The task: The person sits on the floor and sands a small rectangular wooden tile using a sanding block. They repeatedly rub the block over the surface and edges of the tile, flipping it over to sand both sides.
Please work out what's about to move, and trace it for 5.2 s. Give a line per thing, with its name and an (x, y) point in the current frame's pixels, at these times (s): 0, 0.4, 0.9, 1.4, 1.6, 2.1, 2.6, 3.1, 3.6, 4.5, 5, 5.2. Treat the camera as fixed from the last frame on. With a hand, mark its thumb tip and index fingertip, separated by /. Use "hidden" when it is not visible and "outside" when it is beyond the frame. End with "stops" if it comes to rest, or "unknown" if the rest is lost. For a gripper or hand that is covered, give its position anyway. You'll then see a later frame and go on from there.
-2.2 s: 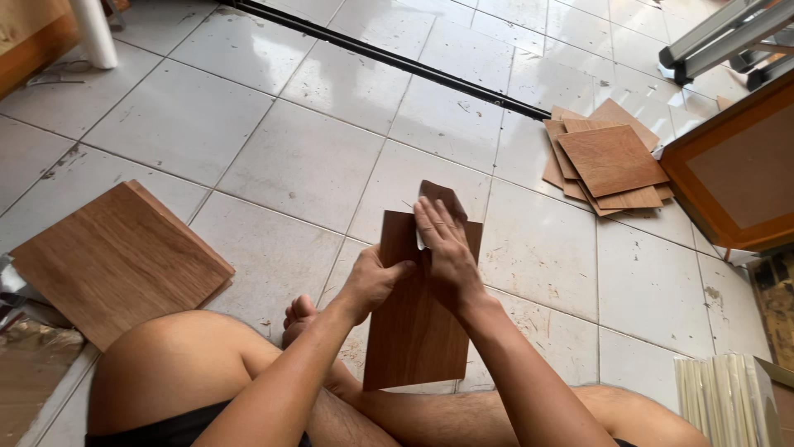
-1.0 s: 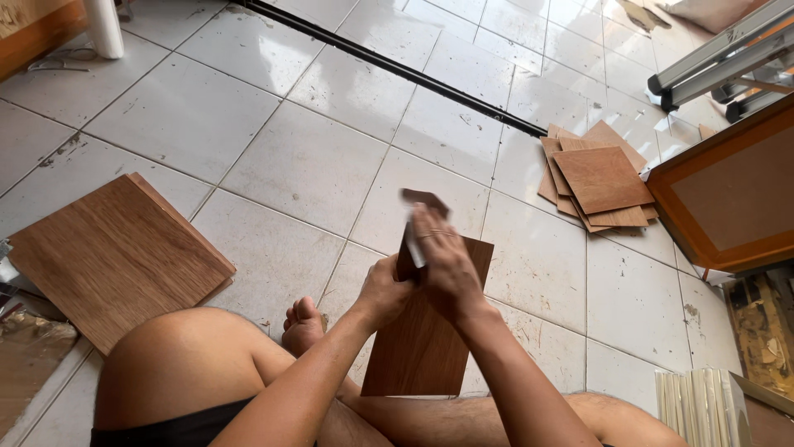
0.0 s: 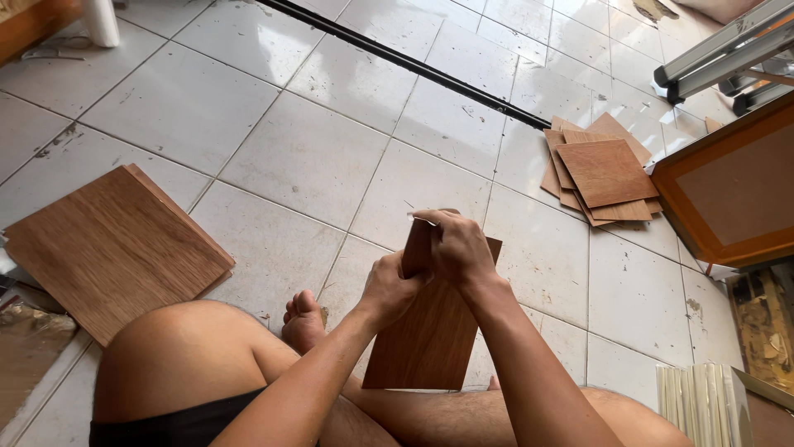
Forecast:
thin rectangular wooden tile: (429, 309) (432, 309) (423, 307) (423, 309) (423, 304) (373, 250) (356, 245) (354, 248) (352, 245) stops
folded brown and white sandpaper: (434, 221) (442, 215) (479, 228) (447, 217) (489, 227) (500, 257) (411, 290) (415, 281) (408, 287) stops
left hand: (427, 283)/(423, 284) (424, 281)/(423, 283) (422, 282)/(416, 283) (428, 277)/(421, 281) (425, 277)/(417, 283) (402, 285)/(408, 277) (382, 285)/(381, 284) (386, 294)/(373, 280) (395, 304)/(370, 283) (393, 302)/(369, 288) (387, 301)/(367, 284) (384, 295)/(368, 286)
right hand: (439, 235)/(414, 223) (430, 259)/(422, 208) (473, 257)/(475, 218) (434, 256)/(439, 216) (481, 255)/(486, 219) (495, 291)/(497, 260) (416, 319)/(406, 282) (424, 315)/(416, 289) (421, 323)/(407, 294) (411, 326)/(397, 293) (419, 323)/(411, 288) (414, 329)/(407, 290)

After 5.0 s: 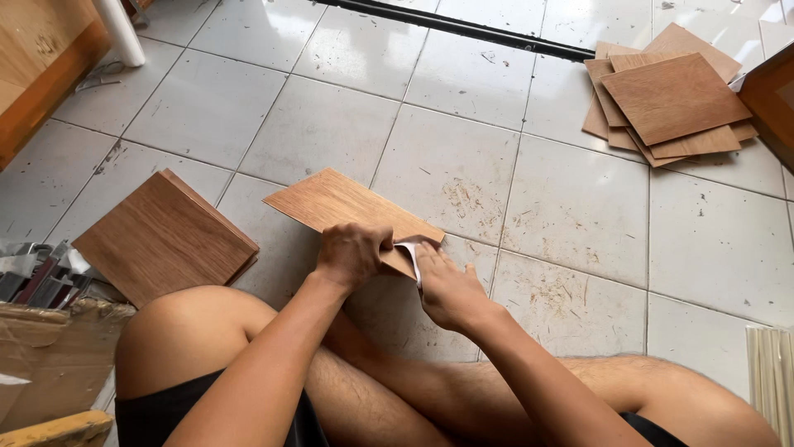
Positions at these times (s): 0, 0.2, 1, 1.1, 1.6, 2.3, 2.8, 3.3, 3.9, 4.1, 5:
thin rectangular wooden tile: (354, 220) (356, 218) (349, 215) (351, 215) (370, 246) (371, 238) (412, 203) (461, 195) (413, 240) (441, 245) (443, 262)
folded brown and white sandpaper: (414, 256) (412, 260) (418, 244) (413, 247) (472, 196) (471, 192) (507, 198) (551, 189) (480, 183) (375, 214) (398, 217)
left hand: (400, 272)/(379, 257) (397, 266)/(381, 259) (400, 261)/(376, 248) (400, 261)/(376, 251) (423, 212)/(424, 226) (420, 225)/(420, 220) (451, 176)/(449, 172) (369, 159)/(431, 162) (395, 265)/(391, 256) (400, 269)/(400, 271) (405, 277)/(405, 272)
right hand: (429, 292)/(421, 257) (423, 299)/(416, 259) (437, 280)/(421, 247) (435, 285)/(417, 247) (462, 248)/(473, 187) (465, 225)/(479, 175) (500, 217)/(502, 170) (517, 193)/(526, 179) (480, 230)/(482, 176) (399, 263)/(369, 209) (405, 270)/(385, 217)

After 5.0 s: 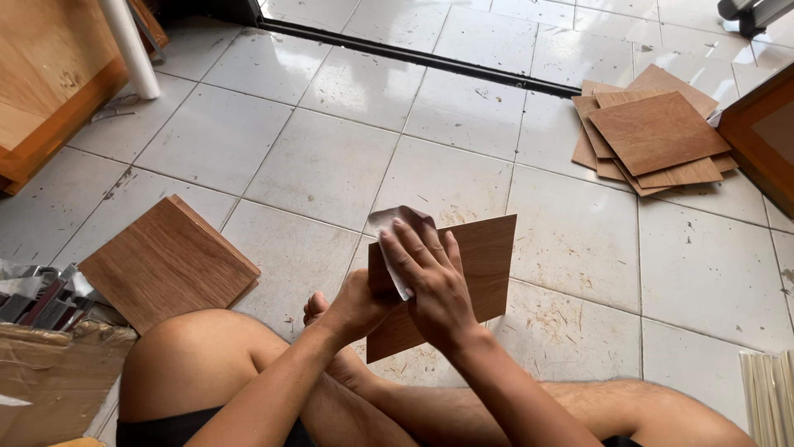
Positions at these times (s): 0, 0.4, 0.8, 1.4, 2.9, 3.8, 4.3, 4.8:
thin rectangular wooden tile: (440, 286) (443, 298) (441, 298) (445, 297) (406, 227) (383, 241) stops
folded brown and white sandpaper: (398, 242) (446, 235) (493, 231) (398, 245) (497, 208) (419, 270) (394, 285) (440, 255)
left hand: (404, 300)/(404, 295) (415, 305)/(411, 297) (418, 300)/(412, 297) (413, 303)/(406, 300) (367, 250)/(386, 243) (368, 276)/(375, 265) stops
right hand: (404, 293)/(386, 242) (461, 263)/(431, 230) (492, 261)/(474, 229) (409, 273)/(377, 237) (495, 246)/(489, 205) (430, 307)/(419, 274) (409, 324)/(393, 279) (446, 289)/(442, 249)

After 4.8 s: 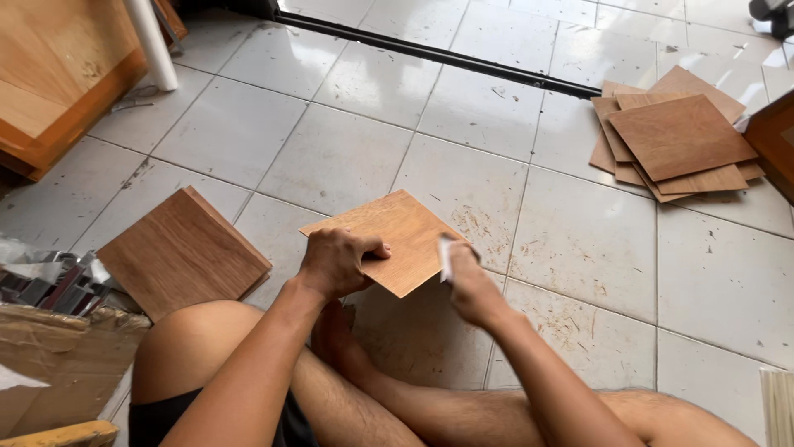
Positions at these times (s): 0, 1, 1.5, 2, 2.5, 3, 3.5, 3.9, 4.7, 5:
thin rectangular wooden tile: (391, 238) (398, 238) (433, 230) (429, 237) (451, 251) (457, 224) (444, 244) (448, 260) (437, 241) (362, 226)
folded brown and white sandpaper: (452, 256) (430, 250) (399, 251) (469, 220) (561, 231) (495, 195) (564, 169) (513, 172) (522, 176) (445, 211)
left hand: (376, 278)/(383, 265) (382, 274)/(386, 256) (373, 257)/(380, 258) (399, 265)/(399, 252) (398, 227)/(404, 237) (456, 224)/(457, 188) (427, 254)/(399, 273) (439, 261)/(425, 273) (440, 243)/(439, 243) (372, 245)/(373, 241)
right hand: (457, 291)/(454, 250) (438, 273)/(428, 248) (392, 298)/(371, 243) (462, 240)/(445, 213) (532, 237)/(529, 228) (506, 204)/(498, 163) (532, 215)/(535, 165) (490, 232)/(490, 171) (513, 240)/(516, 174) (448, 255)/(433, 214)

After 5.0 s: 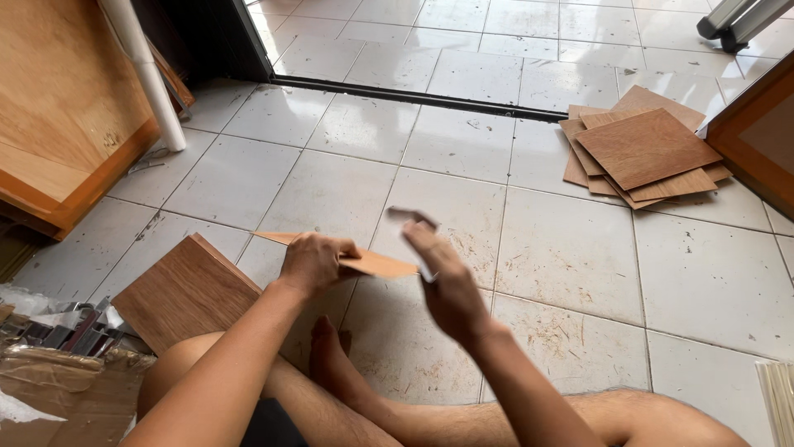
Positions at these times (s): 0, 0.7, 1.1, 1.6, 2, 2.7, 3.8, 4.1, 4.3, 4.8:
thin rectangular wooden tile: (345, 255) (328, 266) (330, 264) (329, 258) (351, 258) (409, 290) (404, 284) stops
folded brown and white sandpaper: (416, 233) (393, 289) (389, 291) (370, 294) (401, 282) (447, 290) (383, 302) (409, 285) (446, 267) (394, 256)
left hand: (356, 271)/(357, 267) (344, 290)/(345, 288) (354, 297)/(345, 282) (351, 305)/(342, 278) (382, 276)/(337, 227) (367, 258)/(375, 271) (373, 265)/(387, 272) (381, 257)/(388, 250) (372, 263)/(374, 256) (367, 262)/(374, 255)
right hand: (423, 273)/(404, 236) (394, 318)/(388, 292) (390, 320)/(388, 300) (386, 330)/(366, 291) (407, 301)/(397, 283) (432, 293)/(449, 271) (406, 335)/(379, 294) (407, 302)/(401, 278) (442, 284)/(437, 267) (395, 292)/(380, 254)

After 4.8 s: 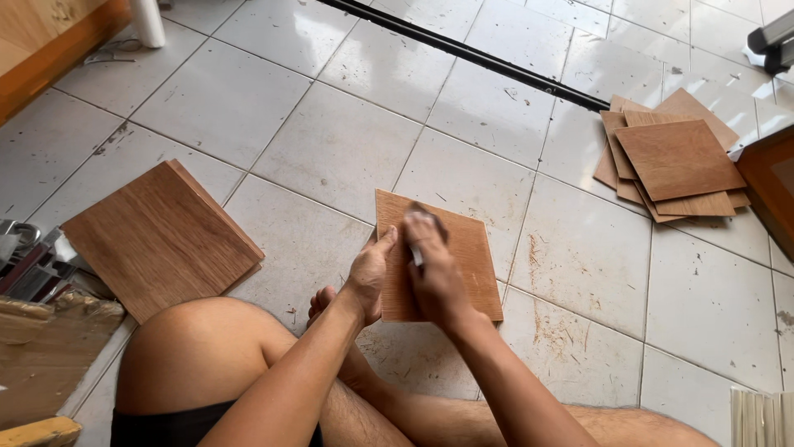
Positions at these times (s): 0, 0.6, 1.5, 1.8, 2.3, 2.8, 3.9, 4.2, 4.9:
thin rectangular wooden tile: (437, 261) (432, 257) (441, 257) (444, 256) (446, 241) (449, 241) (449, 231) (438, 224) (427, 224)
folded brown and white sandpaper: (422, 230) (463, 209) (440, 193) (450, 193) (436, 196) (469, 205) (442, 241) (433, 260) (525, 233)
left hand: (398, 234)/(402, 225) (403, 225)/(396, 221) (415, 231)/(415, 217) (417, 234)/(422, 219) (407, 214)/(413, 201) (407, 219)/(413, 204) (395, 208)/(400, 193) (377, 202)/(385, 192) (367, 202)/(388, 192)
right hand: (416, 268)/(407, 225) (459, 228)/(450, 208) (435, 219)/(425, 184) (446, 215)/(433, 186) (424, 227)/(431, 186) (478, 217)/(484, 195) (452, 271)/(432, 225) (444, 297)/(429, 252) (519, 267)/(517, 221)

